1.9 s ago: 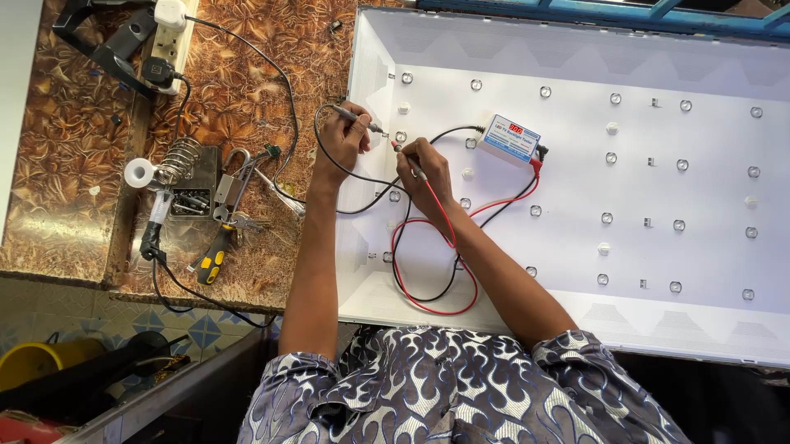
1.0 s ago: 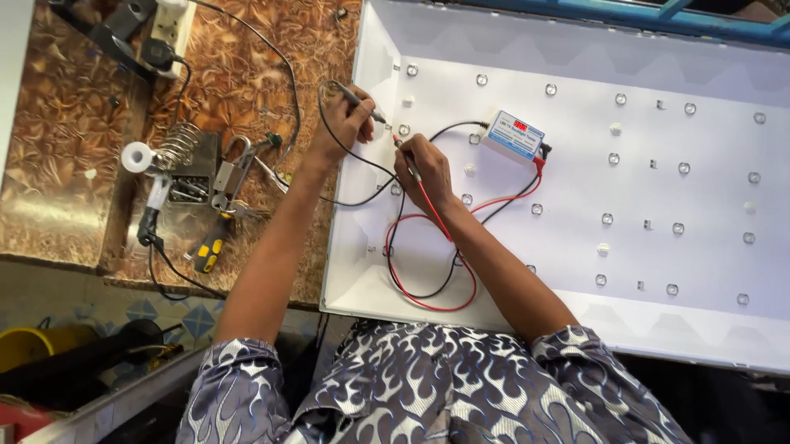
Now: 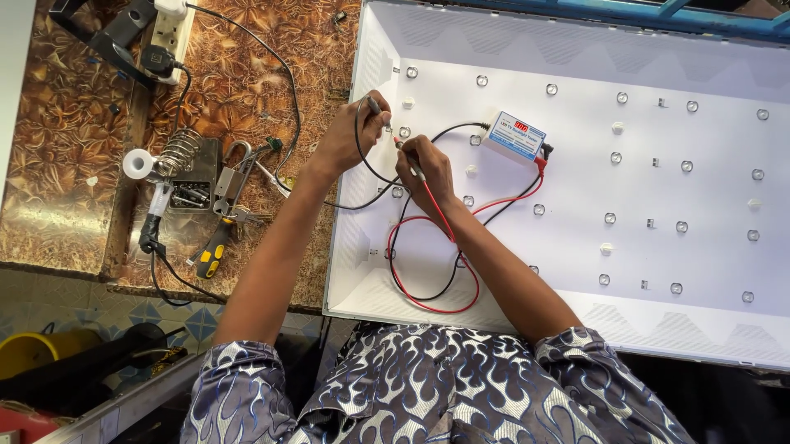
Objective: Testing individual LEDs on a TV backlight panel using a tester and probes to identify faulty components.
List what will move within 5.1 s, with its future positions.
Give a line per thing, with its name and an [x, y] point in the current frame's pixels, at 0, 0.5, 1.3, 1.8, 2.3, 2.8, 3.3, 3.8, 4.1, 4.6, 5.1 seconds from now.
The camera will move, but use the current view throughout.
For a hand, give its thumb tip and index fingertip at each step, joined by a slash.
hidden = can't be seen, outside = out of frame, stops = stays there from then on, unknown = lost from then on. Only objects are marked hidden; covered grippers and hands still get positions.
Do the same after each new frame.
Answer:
gray test probe with black lead: [377, 110] [378, 109] [379, 108] [363, 118] [365, 123] stops
gray test probe with red lead: [411, 162] [412, 162] [412, 161] [425, 133] stops
right hand: [400, 156]/[403, 153] [400, 153]/[402, 152] [400, 153]/[404, 150] [417, 131]/[418, 123] [413, 130]/[409, 128] stops

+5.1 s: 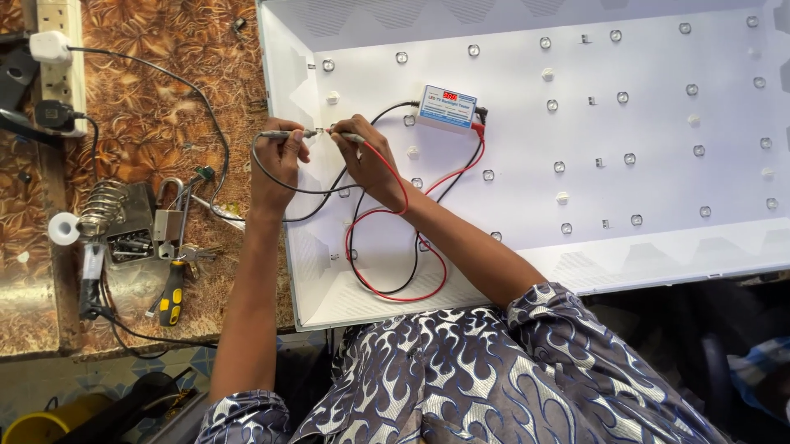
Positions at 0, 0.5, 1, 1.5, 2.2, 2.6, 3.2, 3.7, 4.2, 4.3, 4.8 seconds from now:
gray test probe with black lead: [286, 133] [291, 134] [470, 109] [569, 91] [587, 89] [589, 92] [589, 92] [589, 92] [593, 91] [592, 91] [558, 105]
gray test probe with red lead: [347, 136] [372, 157] [637, 181] [646, 135] [640, 138] [640, 137] [638, 138] [638, 139] [638, 139] [639, 140] [672, 151]
left hand: [298, 126]/[302, 130] [302, 128]/[307, 132] [486, 112]/[490, 113] [581, 88]/[584, 91] [601, 86]/[597, 95] [600, 90]/[599, 96] [601, 90]/[601, 93] [602, 91]/[601, 95] [603, 92]/[602, 96] [604, 91]/[603, 95] [569, 105]/[571, 106]
right hand: [333, 133]/[331, 132] [350, 156]/[349, 152] [631, 169]/[631, 172] [639, 127]/[641, 128] [633, 127]/[634, 129] [634, 127]/[633, 132] [630, 127]/[628, 129] [630, 128]/[629, 130] [631, 128]/[630, 130] [631, 128]/[630, 130] [664, 140]/[667, 144]

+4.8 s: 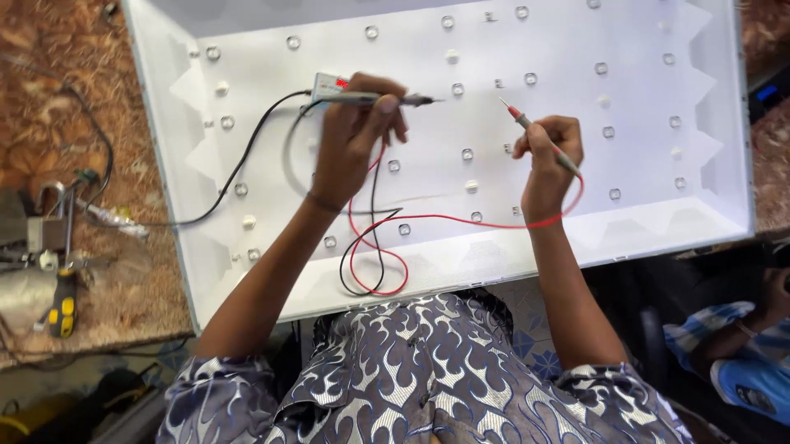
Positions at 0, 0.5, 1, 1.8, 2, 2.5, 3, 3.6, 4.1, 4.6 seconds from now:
gray test probe with black lead: [383, 99] [142, 230] [113, 241] [126, 219] [129, 217] [135, 213] [138, 212] stops
gray test probe with red lead: [543, 139] [382, 215] [241, 218] [211, 178] [220, 206] [234, 209] [218, 219] [210, 214] stops
left hand: [391, 99]/[399, 99] [144, 225]/[166, 213] [117, 235]/[134, 228] [129, 215]/[145, 209] [133, 213]/[150, 208] [138, 209]/[153, 206] [142, 206]/[157, 203] stops
right hand: [535, 128]/[539, 132] [366, 208]/[373, 203] [215, 222]/[208, 201] [196, 184]/[178, 172] [199, 203]/[192, 197] [218, 209]/[223, 201] [204, 218]/[207, 212] [197, 212]/[201, 209] stops

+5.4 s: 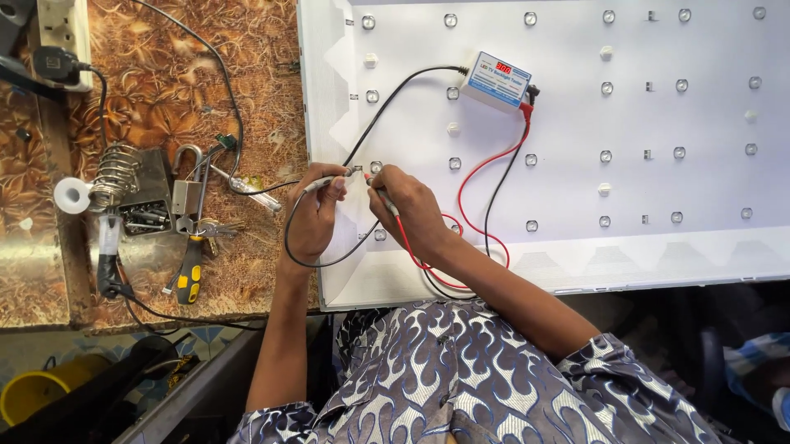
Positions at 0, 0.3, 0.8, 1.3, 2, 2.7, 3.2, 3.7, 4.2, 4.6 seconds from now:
gray test probe with red lead: [384, 197] [383, 195] [382, 195] [384, 196] [377, 197] [385, 192] [393, 181] [390, 180] [385, 180] [383, 179]

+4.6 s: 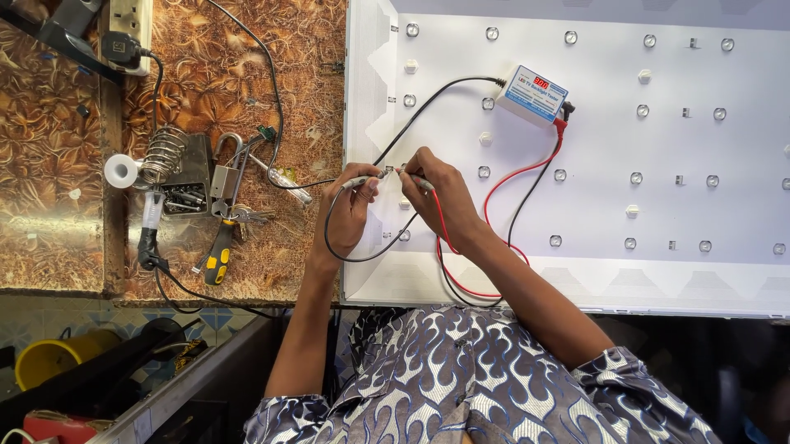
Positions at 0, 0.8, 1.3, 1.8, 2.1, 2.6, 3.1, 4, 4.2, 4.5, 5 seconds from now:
gray test probe with red lead: [417, 180] [421, 165] [415, 163] [413, 163] [412, 163] [422, 166] [422, 198] [413, 202] [413, 200] [412, 197] [415, 193]
right hand: [402, 178]/[404, 177] [406, 171]/[405, 164] [402, 171]/[400, 163] [400, 170]/[401, 165] [398, 168]/[400, 165] [407, 169]/[409, 163] [410, 197]/[409, 186] [403, 199]/[402, 192] [403, 198]/[402, 190] [403, 195]/[401, 187] [403, 190]/[404, 185]

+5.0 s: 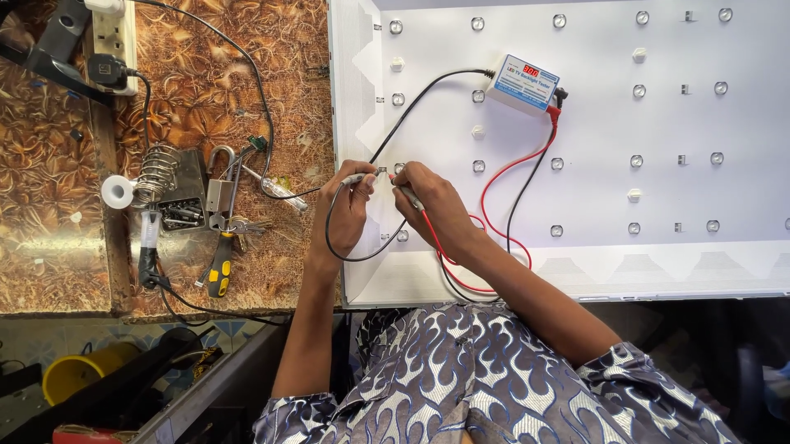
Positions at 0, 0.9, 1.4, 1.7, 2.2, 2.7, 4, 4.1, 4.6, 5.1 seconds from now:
gray test probe with black lead: [360, 178] [362, 179] [478, 106] [524, 55] [528, 55] [532, 56] [374, 152] [344, 181] [330, 201] [349, 188]
gray test probe with red lead: [409, 194] [423, 199] [610, 133] [604, 128] [601, 129] [602, 128] [565, 185] [529, 197] [439, 202] [420, 203]
left hand: [371, 171]/[376, 171] [375, 173]/[379, 173] [499, 108]/[507, 92] [516, 97]/[540, 54] [510, 100]/[540, 62] [510, 98]/[544, 65] [387, 148]/[399, 137] [353, 173]/[372, 162] [336, 191]/[355, 188] [356, 183]/[364, 182]
right hand: [397, 192]/[398, 187] [406, 198]/[405, 186] [593, 117]/[590, 102] [579, 116]/[591, 101] [579, 114]/[580, 109] [578, 115]/[581, 113] [573, 197]/[549, 152] [540, 200]/[512, 156] [428, 196]/[434, 190] [411, 203]/[413, 195]

